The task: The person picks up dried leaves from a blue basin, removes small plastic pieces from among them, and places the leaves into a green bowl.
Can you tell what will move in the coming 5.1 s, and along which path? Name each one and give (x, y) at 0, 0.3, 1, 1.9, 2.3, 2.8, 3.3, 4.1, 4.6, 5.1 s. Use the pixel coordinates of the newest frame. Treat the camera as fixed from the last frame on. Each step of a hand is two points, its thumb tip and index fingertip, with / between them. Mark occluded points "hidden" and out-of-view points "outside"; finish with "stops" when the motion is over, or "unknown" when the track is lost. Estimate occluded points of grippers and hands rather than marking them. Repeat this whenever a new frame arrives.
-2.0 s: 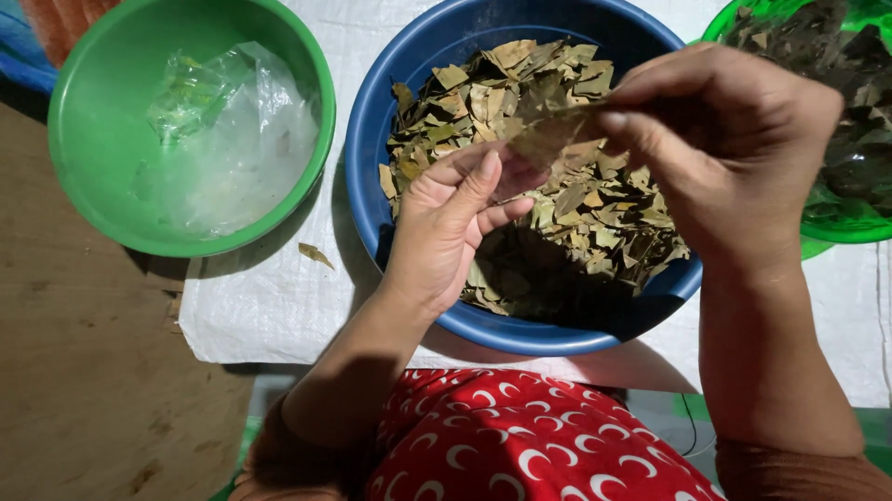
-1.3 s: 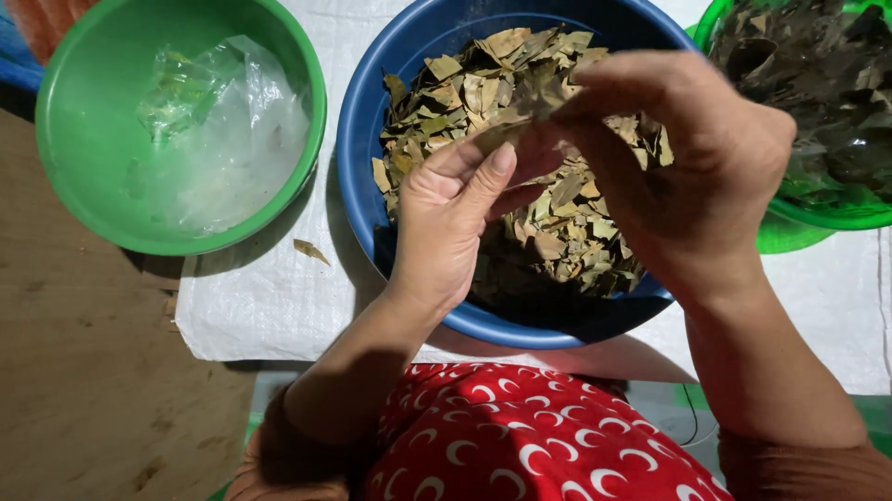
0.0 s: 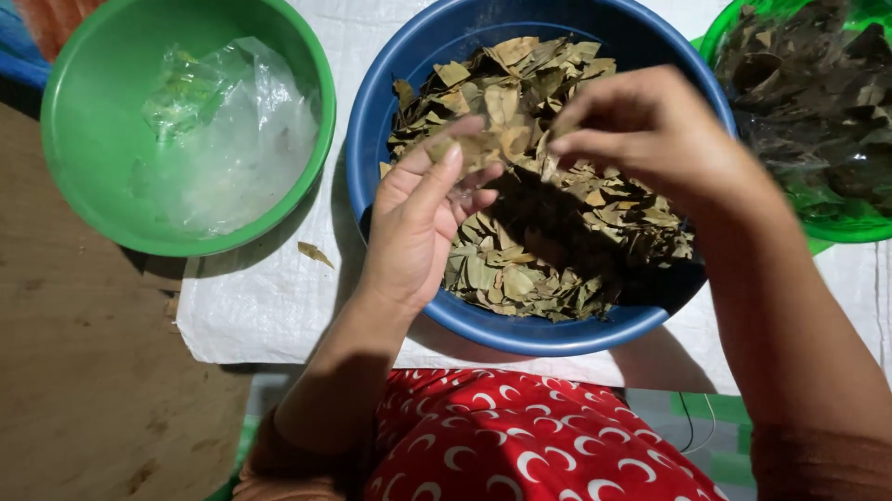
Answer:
small clear plastic sachet: (477, 146) (518, 158) (526, 164) (522, 176) (480, 158) (484, 153) (509, 171) (504, 168) (501, 178) (496, 158)
dried leaf piece: (549, 161) (663, 83) (547, 146) (496, 176) hidden hidden hidden hidden hidden hidden
dried leaf piece: hidden hidden hidden hidden hidden (657, 132) (614, 122) (584, 123) (534, 175) (605, 106)
left hand: (460, 156)/(477, 128) (495, 158)/(515, 140) (506, 168)/(522, 147) (545, 179)/(547, 140) (493, 155)/(503, 131) (485, 153)/(506, 133) (502, 162)/(518, 160) (499, 160)/(522, 150) (508, 174)/(532, 161) (503, 160)/(505, 150)
right hand: (550, 152)/(552, 147) (623, 111)/(643, 79) (561, 130)/(590, 144) (540, 182)/(546, 186) (646, 175)/(640, 150) (685, 130)/(668, 132) (618, 110)/(675, 105) (591, 111)/(652, 108) (556, 169)/(568, 165) (625, 86)/(667, 86)

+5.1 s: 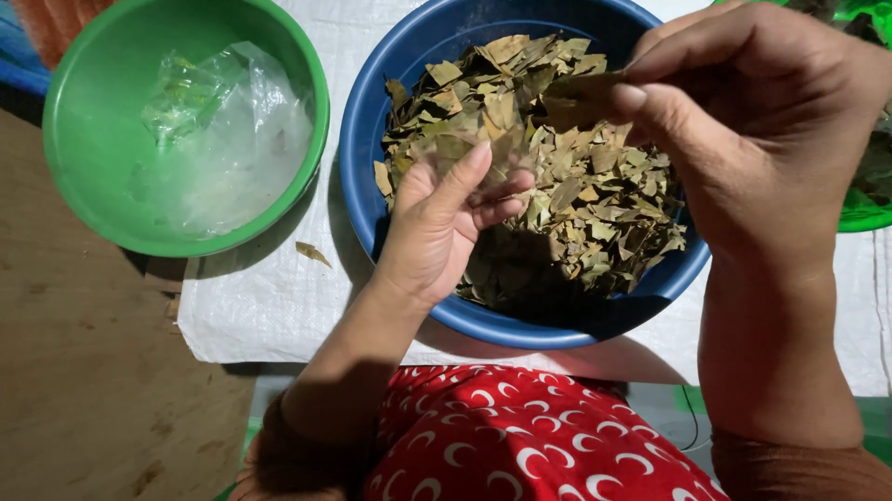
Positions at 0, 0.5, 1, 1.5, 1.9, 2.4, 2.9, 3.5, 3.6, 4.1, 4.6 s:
small clear plastic sachet: (481, 153) (490, 156) (487, 153) (478, 166) (472, 173) (513, 185) (534, 198) (531, 211) (537, 213) (536, 242) (535, 225)
dried leaf piece: (583, 97) (564, 112) (554, 129) (510, 143) (468, 170) hidden hidden hidden hidden hidden hidden
left hand: (488, 155)/(490, 145) (478, 158)/(491, 143) (476, 156)/(475, 151) (501, 168)/(518, 157) (499, 170)/(506, 156) (514, 176)/(532, 150) (538, 199)/(543, 172) (537, 225)/(529, 201) (535, 221)/(527, 201) (537, 239)/(543, 234) (521, 214)/(524, 215)
right hand: (601, 78)/(641, 77) (583, 100)/(619, 94) (565, 125)/(598, 117) (528, 145)/(546, 141) (517, 160)/(523, 155) (546, 139)/(540, 144) (550, 187)/(539, 197) (545, 206)/(565, 214) (554, 216)/(549, 218) (524, 268)/(507, 261) (531, 236)/(558, 210)

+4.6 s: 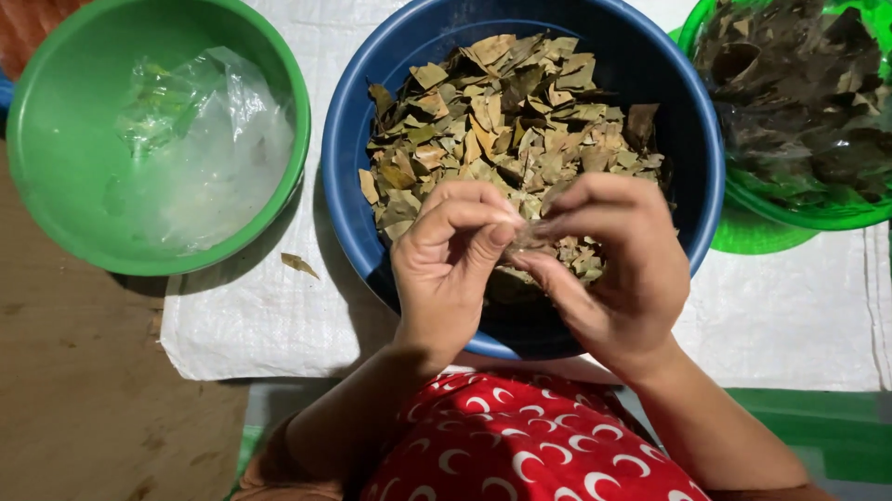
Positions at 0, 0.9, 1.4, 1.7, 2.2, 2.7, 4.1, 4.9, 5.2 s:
small clear plastic sachet: (525, 238) (786, 175) hidden hidden hidden hidden hidden hidden hidden
dried leaf piece: hidden hidden hidden hidden hidden (534, 222) (534, 227) (538, 186) (546, 182)
left hand: (511, 227)/(514, 228) (464, 256)/(465, 237) (468, 256)/(469, 240) (472, 254)/(473, 237) (481, 266)/(482, 249) (166, 101)/(168, 97) (103, 53)/(71, 50) (536, 231)/(519, 152) (491, 198)/(495, 187)
right hand: (521, 249)/(548, 222) (798, 196)/(784, 196) (775, 197)/(784, 176) (533, 283)/(522, 201) (504, 269)/(480, 257) (537, 241)/(535, 225) (539, 246)/(535, 232) (538, 194)/(548, 193) (563, 185)/(533, 147)

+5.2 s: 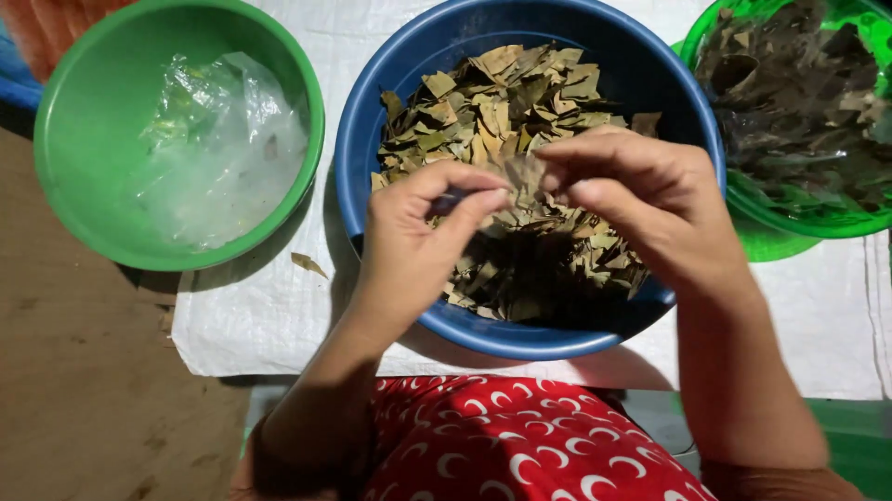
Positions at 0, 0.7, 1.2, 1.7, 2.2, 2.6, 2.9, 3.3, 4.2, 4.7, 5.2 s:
small clear plastic sachet: (519, 188) (512, 176) (524, 154) (537, 170) (535, 176) (533, 187) (528, 187) (531, 185) (520, 196) (480, 184) (477, 183)
dried leaf piece: (555, 184) (581, 175) (601, 105) (596, 141) (598, 148) (558, 179) (528, 170) (517, 170) (516, 176) (462, 177) (467, 172)
left hand: (501, 198)/(506, 187) (487, 176)/(489, 176) (497, 169)/(499, 165) (505, 182)/(512, 184) (508, 192)/(510, 191) (507, 192)/(517, 181) (522, 196)/(535, 172) (523, 192)/(536, 168) (538, 198)/(545, 185) (490, 192)/(499, 179) (474, 193)/(488, 177)
right hand: (572, 186)/(542, 150) (594, 186)/(587, 171) (636, 103)/(640, 66) (605, 145)/(617, 122) (608, 144)/(604, 133) (587, 202)/(567, 164) (559, 169)/(555, 156) (552, 157)/(558, 164) (539, 172)/(553, 175) (558, 181)/(539, 170) (558, 181)/(543, 172)

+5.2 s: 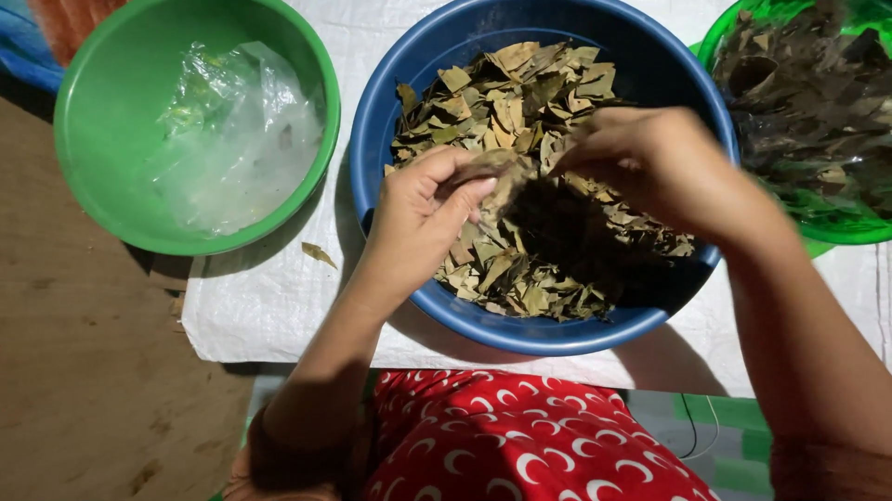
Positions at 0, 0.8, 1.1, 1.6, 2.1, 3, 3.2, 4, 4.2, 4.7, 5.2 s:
small clear plastic sachet: (491, 178) (515, 216) (512, 228) (504, 206) (504, 196) (518, 199) (529, 206) (529, 229) (531, 217) (545, 200) (558, 215)
dried leaf piece: hidden (579, 171) (539, 201) (520, 184) hidden hidden hidden hidden hidden hidden hidden
dried leaf piece: hidden hidden hidden hidden hidden (598, 178) (563, 192) hidden hidden hidden hidden
left hand: (487, 188)/(502, 172) (526, 212)/(519, 187) (535, 220)/(533, 192) (520, 201)/(523, 172) (507, 203)/(510, 184) (526, 210)/(523, 197) (532, 208)/(537, 191) (563, 251)/(564, 198) (550, 240)/(552, 178) (546, 225)/(543, 175) (546, 209)/(548, 200)
right hand: (572, 178)/(556, 170) (590, 160)/(586, 159) (543, 210)/(532, 202) (530, 211)/(519, 197) (617, 219)/(586, 174) (616, 179)/(612, 172) (582, 194)/(574, 179) (549, 224)/(567, 193) (541, 223)/(551, 176) (550, 194)/(564, 189) (570, 206)/(566, 201)

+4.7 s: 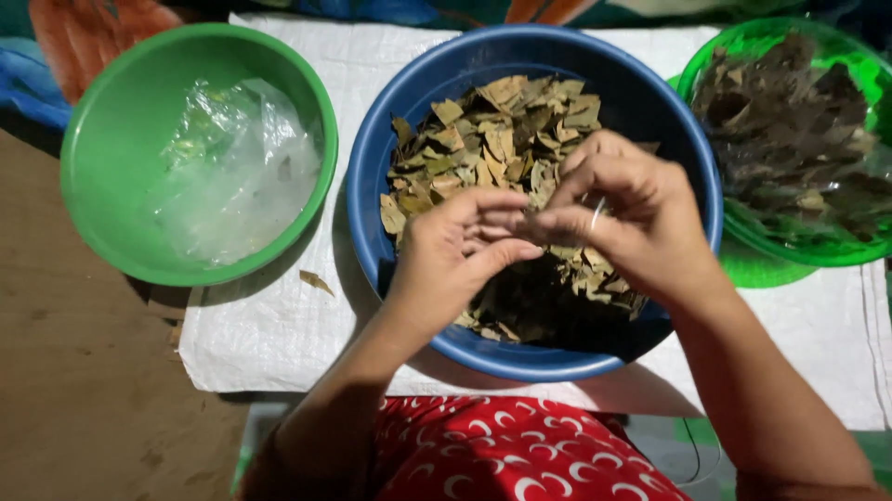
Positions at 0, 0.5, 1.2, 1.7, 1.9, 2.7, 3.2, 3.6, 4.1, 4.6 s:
small clear plastic sachet: (532, 227) (545, 241) (531, 240) (533, 244) (528, 247) (533, 253) (543, 221) (539, 214) (485, 194) (489, 203)
left hand: (534, 250)/(530, 203) (533, 236)/(534, 227) (557, 261)/(558, 206) (555, 268)/(537, 209) (544, 265)/(526, 216) (522, 256)/(542, 223) (538, 225)/(538, 226) (551, 238)/(541, 198) (461, 191)/(461, 186) (481, 204)/(472, 177)
right hand: (536, 221)/(549, 216) (555, 233)/(552, 228) (533, 234)/(562, 222) (536, 227)/(590, 214) (541, 236)/(578, 232) (564, 258)/(546, 259) (536, 243)/(540, 211) (550, 226)/(549, 216) (539, 194)/(527, 171) (522, 242)/(509, 228)

